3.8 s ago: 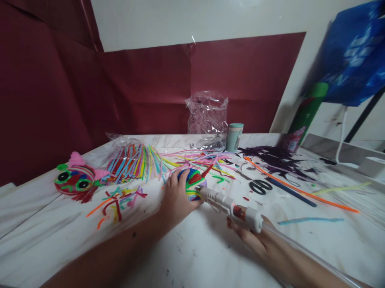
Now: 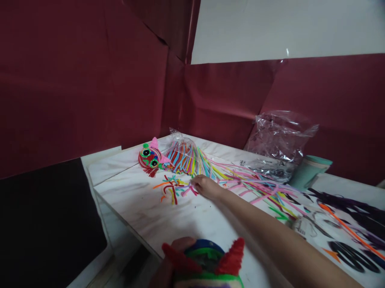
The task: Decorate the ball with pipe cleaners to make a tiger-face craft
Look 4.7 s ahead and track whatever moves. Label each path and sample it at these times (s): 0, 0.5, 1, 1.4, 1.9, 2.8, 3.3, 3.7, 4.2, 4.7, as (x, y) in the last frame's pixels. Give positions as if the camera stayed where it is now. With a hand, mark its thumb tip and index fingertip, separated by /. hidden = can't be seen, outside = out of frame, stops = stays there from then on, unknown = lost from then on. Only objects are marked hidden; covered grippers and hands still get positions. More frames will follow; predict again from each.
multicolored pipe-cleaner ball with red ears: (206, 268) (226, 237) (248, 207) (270, 206) (268, 210) (268, 210) (268, 210) (257, 208) (256, 211) (256, 211)
short light purple pipe cleaner piece: (190, 186) (234, 180) (289, 215) (290, 228) (273, 218) (283, 225) (276, 225) (285, 213) (273, 209) (273, 210)
left hand: (198, 267)/(197, 245) (233, 254)/(215, 214) (250, 221)/(235, 188) (269, 225)/(274, 222) (255, 211)/(251, 220) (253, 209)/(250, 222) (258, 220)/(255, 228) (248, 203)/(243, 186) (252, 217)/(247, 190) (253, 219)/(246, 191)
right hand: (196, 187)/(195, 189) (235, 178)/(235, 178) (279, 216)/(278, 218) (287, 229)/(279, 228) (276, 225)/(270, 225) (284, 224)/(284, 236) (278, 229)/(275, 236) (276, 213)/(278, 221) (269, 212)/(271, 214) (269, 210)/(269, 216)

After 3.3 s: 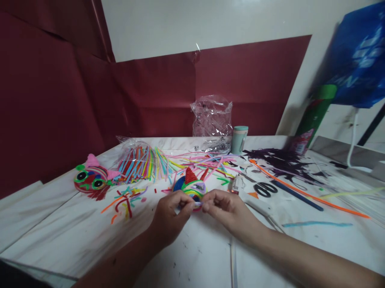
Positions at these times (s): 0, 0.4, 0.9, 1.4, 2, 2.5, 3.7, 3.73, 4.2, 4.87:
multicolored pipe-cleaner ball with red ears: (191, 191) (191, 193) (194, 194) (194, 194) (195, 196) stops
short light purple pipe cleaner piece: (197, 203) (204, 190) (200, 189) (200, 190) (199, 193) (201, 194) (200, 196) (200, 196) hidden hidden
left hand: (192, 203)/(192, 211) (188, 191)/(183, 177) (196, 200)/(190, 177) (197, 201)/(189, 179) (195, 192)/(192, 180) (195, 192)/(191, 180) (195, 192)/(191, 181) (195, 192)/(191, 181) (193, 191)/(189, 182) (190, 187)/(191, 181)
right hand: (201, 205)/(204, 211) (204, 190)/(209, 195) (203, 190)/(206, 191) (204, 188)/(205, 193) (208, 197)/(200, 199) (207, 191)/(206, 197) (199, 191)/(207, 194) (199, 191)/(207, 194) (201, 188)/(209, 190) (198, 193)/(199, 190)

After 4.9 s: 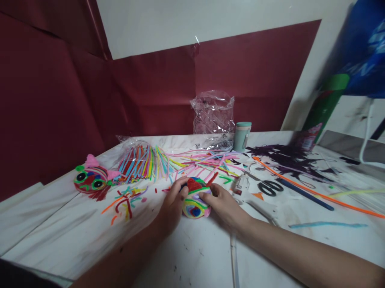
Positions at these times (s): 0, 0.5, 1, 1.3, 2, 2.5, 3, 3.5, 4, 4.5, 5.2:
multicolored pipe-cleaner ball with red ears: (195, 198) (195, 198) (191, 194) (194, 193) (193, 197) (195, 196) (194, 198) (193, 198) (194, 191) stops
left hand: (190, 187)/(191, 180) (194, 192)/(190, 182) (185, 184)/(184, 176) (188, 183)/(189, 177) (193, 193)/(186, 179) (184, 179)/(188, 177) (192, 196)/(186, 180) (192, 197)/(186, 181) (195, 202)/(185, 173) (186, 188)/(184, 175) (187, 188)/(184, 178)

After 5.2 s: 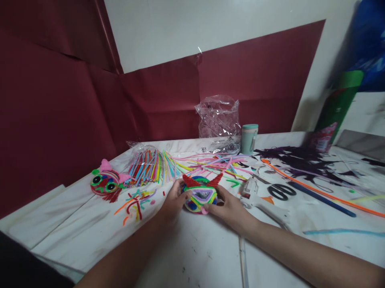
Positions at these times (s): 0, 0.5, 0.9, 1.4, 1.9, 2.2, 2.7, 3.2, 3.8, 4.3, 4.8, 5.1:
left hand: (194, 190)/(191, 181) (195, 194)/(188, 182) (198, 195)/(188, 182) (193, 188)/(187, 180) (198, 192)/(188, 181) (195, 187)/(193, 182) (199, 198)/(192, 179) (199, 198)/(192, 179) (199, 198)/(191, 179) (208, 206)/(195, 180) (204, 199)/(193, 180) (198, 194)/(192, 178)
right hand: (203, 204)/(204, 188) (202, 210)/(204, 191) (202, 212)/(204, 192) (204, 197)/(204, 184) (208, 189)/(204, 185) (201, 204)/(204, 187) (223, 186)/(223, 189) (219, 185)/(215, 186) (221, 179)/(218, 175) (208, 198)/(206, 183) (210, 188)/(206, 182) (208, 196)/(203, 184)

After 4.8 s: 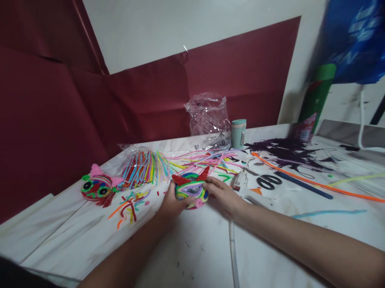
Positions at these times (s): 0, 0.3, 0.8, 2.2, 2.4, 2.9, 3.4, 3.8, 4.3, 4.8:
white hot glue gun: (242, 189) (242, 189) (242, 189) (242, 189) (242, 189) (242, 189) (242, 189) (241, 190) (237, 181) (240, 201)
left hand: (195, 196)/(185, 178) (190, 191)/(183, 176) (187, 190)/(180, 176) (188, 188)/(179, 176) (188, 190)/(180, 175) (195, 207)/(185, 178) (190, 193)/(181, 179) (191, 194)/(181, 178) (195, 196)/(184, 179) (203, 199)/(186, 175)
right hand: (200, 185)/(197, 179) (199, 193)/(195, 181) (198, 198)/(194, 183) (201, 191)/(201, 185) (202, 193)/(200, 186) (203, 195)/(196, 188) (244, 156)/(239, 158) (251, 197)/(250, 196) (247, 190)/(236, 195) (240, 213)/(234, 221)

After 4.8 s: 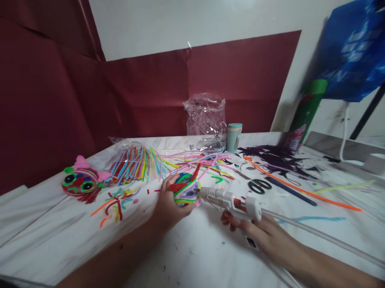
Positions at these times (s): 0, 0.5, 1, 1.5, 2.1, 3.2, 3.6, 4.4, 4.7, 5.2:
right hand: (233, 217)/(225, 224) (232, 222)/(225, 229) (232, 216)/(227, 228) (232, 217)/(227, 229) (232, 218)/(226, 230) (232, 219)/(227, 232) (232, 218)/(227, 231) (232, 218)/(227, 231) (234, 215)/(230, 230) (234, 216)/(230, 232)

